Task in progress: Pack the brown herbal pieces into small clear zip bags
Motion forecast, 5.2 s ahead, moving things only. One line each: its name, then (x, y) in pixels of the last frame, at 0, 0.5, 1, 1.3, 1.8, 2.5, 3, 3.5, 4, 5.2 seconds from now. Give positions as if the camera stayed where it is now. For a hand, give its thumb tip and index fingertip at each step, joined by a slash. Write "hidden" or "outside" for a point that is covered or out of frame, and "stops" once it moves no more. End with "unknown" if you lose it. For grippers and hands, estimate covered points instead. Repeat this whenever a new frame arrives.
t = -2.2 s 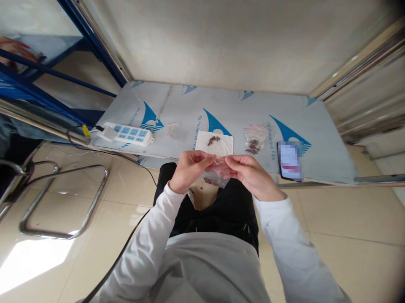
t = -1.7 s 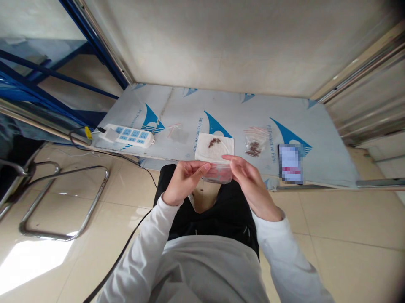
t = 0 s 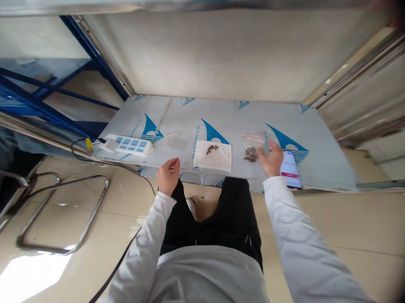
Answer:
small clear zip bag: (173, 140) (166, 142) (193, 184) (195, 188) (201, 195) (198, 204) (193, 203) (195, 200) (201, 183) (191, 183)
pinch of brown herbal pieces: (216, 147) (216, 147) (216, 147) (216, 147) (216, 147) (216, 147) (215, 148) (215, 147) (207, 177) hidden
left hand: (179, 161)/(178, 159) (170, 146)/(167, 144) (199, 197)/(198, 199) (206, 208)/(205, 199) (206, 201)/(207, 201) (207, 208)/(207, 188) (202, 208)/(198, 189) (204, 205)/(200, 188) (213, 186)/(210, 168) (204, 186)/(198, 170)
right hand: (258, 148)/(267, 142) (240, 173)/(243, 164) (196, 189)/(196, 187) (206, 197)/(202, 196) (211, 203)/(207, 202) (209, 201)/(205, 196) (216, 149)/(216, 147) (216, 147)/(215, 147) (211, 182)/(206, 181) (216, 148)/(214, 146)

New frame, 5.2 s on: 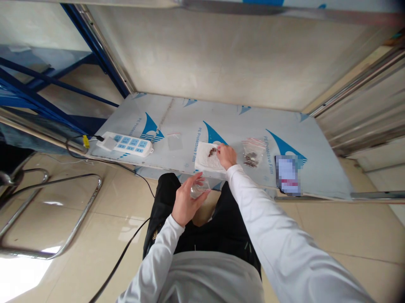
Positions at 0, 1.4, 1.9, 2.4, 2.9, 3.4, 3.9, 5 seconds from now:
small clear zip bag: (199, 189) (191, 190) (189, 186) (187, 188) (169, 198) (181, 184) (204, 184) (203, 187)
small bunch of brown herbal pieces: (211, 153) (212, 152) (202, 177) hidden hidden hidden hidden hidden
single brown herbal piece: hidden (157, 150) (157, 150) (157, 150) (155, 151) (178, 169) hidden hidden
left hand: (208, 191)/(202, 174) (201, 192)/(194, 176) (196, 186)/(191, 172) (195, 189)/(189, 174) (178, 199)/(171, 183) (189, 186)/(182, 172) (213, 185)/(206, 169) (212, 189)/(209, 172)
right hand: (218, 151)/(217, 149) (212, 155)/(210, 155) (199, 178)/(197, 178) (194, 168)/(190, 168) (156, 154)/(156, 152) (180, 163)/(177, 163) (221, 159)/(218, 158) (210, 190)/(206, 183)

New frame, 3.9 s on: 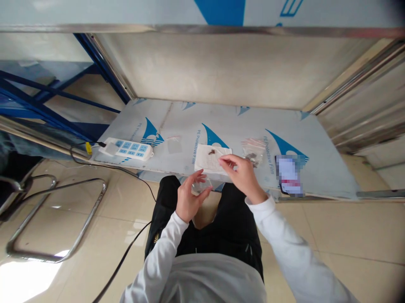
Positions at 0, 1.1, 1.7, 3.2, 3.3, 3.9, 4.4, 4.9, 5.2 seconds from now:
small clear zip bag: (201, 186) (201, 189) (208, 199) (216, 199) (215, 198) (214, 182) (216, 185) (212, 189) (213, 191)
left hand: (211, 187)/(203, 171) (210, 190)/(206, 174) (214, 210)/(210, 196) (213, 200)/(212, 197) (211, 194)/(209, 194) (211, 177)/(210, 176) (211, 181)/(210, 180) (211, 186)/(209, 185) (213, 188)/(212, 186)
right hand: (218, 160)/(215, 160) (206, 192)/(203, 185) (223, 197)/(217, 197) (226, 202)/(219, 200) (224, 197)/(220, 191) (217, 180)/(217, 170) (221, 183)/(220, 182) (217, 190)/(216, 184) (217, 190)/(215, 188)

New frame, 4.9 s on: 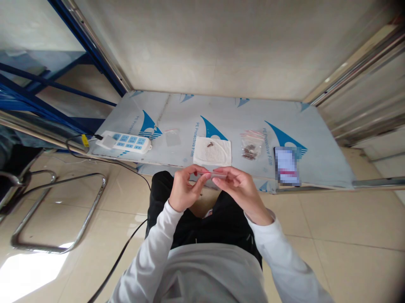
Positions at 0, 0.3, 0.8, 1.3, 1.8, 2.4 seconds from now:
small clear zip bag: (211, 178) (212, 180) (215, 182) (223, 181) stops
left hand: (209, 175)/(208, 175) (212, 177)/(211, 176) (212, 179)/(212, 179) (215, 178)/(214, 174) (220, 177)/(221, 181) (224, 179)/(221, 180)
right hand: (215, 179)/(214, 174) (215, 179)/(213, 178) (221, 179)/(218, 182) (233, 180)/(230, 183) (234, 181)/(231, 182) (229, 182)/(224, 178)

